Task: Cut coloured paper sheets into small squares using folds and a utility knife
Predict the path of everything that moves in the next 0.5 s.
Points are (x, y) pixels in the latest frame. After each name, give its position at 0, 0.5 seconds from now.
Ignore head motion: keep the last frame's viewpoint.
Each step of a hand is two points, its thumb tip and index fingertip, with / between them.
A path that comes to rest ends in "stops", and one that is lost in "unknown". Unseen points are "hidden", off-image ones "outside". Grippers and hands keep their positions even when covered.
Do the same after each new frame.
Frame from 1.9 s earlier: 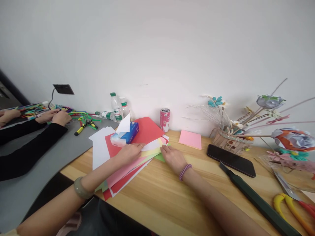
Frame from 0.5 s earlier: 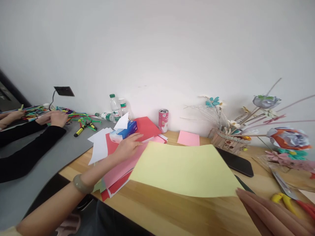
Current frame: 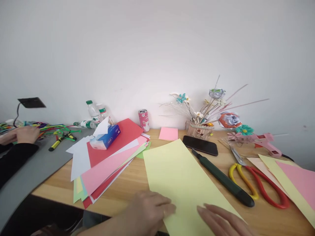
left hand: (170, 216)/(178, 213) (154, 191)/(148, 201)

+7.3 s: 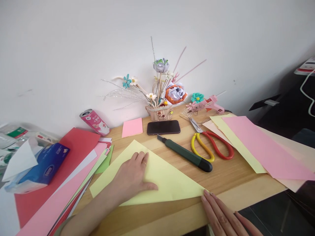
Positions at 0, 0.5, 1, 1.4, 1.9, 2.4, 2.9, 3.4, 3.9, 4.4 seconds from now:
yellow paper sheet: (150, 177) (151, 177) (146, 177) (145, 180) (141, 181) (143, 178) (147, 173) (148, 177) (151, 175) (143, 177)
left hand: (157, 187)/(149, 155) (157, 186)/(149, 156) (161, 190)/(149, 156) (160, 188)/(149, 155) (151, 174)/(149, 151) (143, 161)/(149, 152) (143, 161)/(148, 151) (143, 161)/(148, 151) (144, 156)/(148, 150) (143, 158)/(148, 151)

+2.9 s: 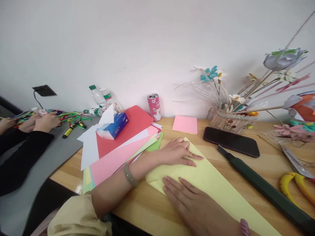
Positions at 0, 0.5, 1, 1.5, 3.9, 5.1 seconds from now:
yellow paper sheet: (201, 184) (202, 188) (206, 188) (195, 184) (197, 188) (206, 193)
left hand: (196, 167)/(202, 159) (195, 166)/(201, 159) (197, 162)/(202, 158) (196, 164)/(202, 159) (202, 176)/(206, 168) (196, 176)/(209, 175)
right hand: (175, 229)/(162, 189) (150, 228)/(146, 193) (157, 231)/(154, 196) (200, 200)/(200, 169) unknown

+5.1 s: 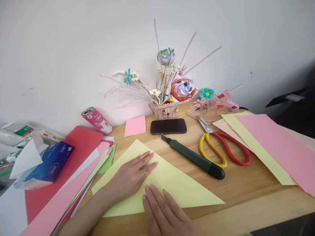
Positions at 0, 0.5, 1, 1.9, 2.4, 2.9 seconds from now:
yellow paper sheet: (153, 184) (149, 184) (149, 183) (149, 182) (147, 182) (142, 185)
left hand: (146, 171)/(157, 164) (149, 180)/(158, 163) (150, 180)/(157, 163) (151, 178)/(157, 162) (150, 179)/(158, 162) (153, 182)/(152, 152)
right hand: (157, 217)/(146, 196) outside/(177, 205) outside/(170, 206) outside/(94, 221) outside/(192, 209) unknown

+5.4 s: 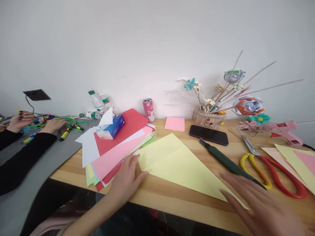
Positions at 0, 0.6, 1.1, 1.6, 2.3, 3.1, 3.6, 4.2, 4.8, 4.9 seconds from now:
yellow paper sheet: (180, 165) (184, 165) (186, 179) (183, 185) (174, 156) (176, 151) stops
left hand: (144, 171)/(140, 157) (150, 164)/(141, 142) (150, 153)/(153, 157) (146, 191)/(161, 183) (147, 176)/(153, 166) (152, 159)/(145, 165) stops
right hand: (215, 182)/(210, 165) (178, 148)/(179, 148) (210, 169)/(207, 170) (213, 186)/(194, 173) (201, 167)/(195, 164) (196, 158)/(202, 165) (196, 158)/(202, 164) (197, 159)/(201, 163) (198, 158)/(203, 164) (198, 158)/(203, 164)

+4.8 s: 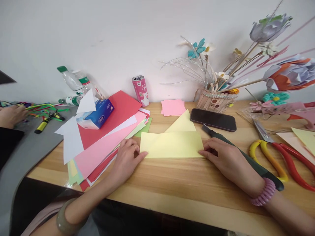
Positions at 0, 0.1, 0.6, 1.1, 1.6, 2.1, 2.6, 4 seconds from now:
yellow paper sheet: (175, 140) (175, 140) (177, 140) (178, 139) (177, 139) (176, 139) (175, 139) (194, 125)
left hand: (146, 151)/(137, 157) (146, 151)/(137, 157) (154, 160)/(169, 160) (152, 155)/(166, 150) (145, 160)/(157, 155) (132, 160)/(144, 155) (140, 159)/(144, 154) (135, 141)/(139, 145)
right hand: (201, 148)/(207, 155) (202, 148)/(207, 155) (205, 155)/(196, 153) (198, 167)/(183, 156) (197, 167)/(180, 155) (198, 167)/(180, 155) (190, 156)/(187, 158) (229, 159)/(215, 156)

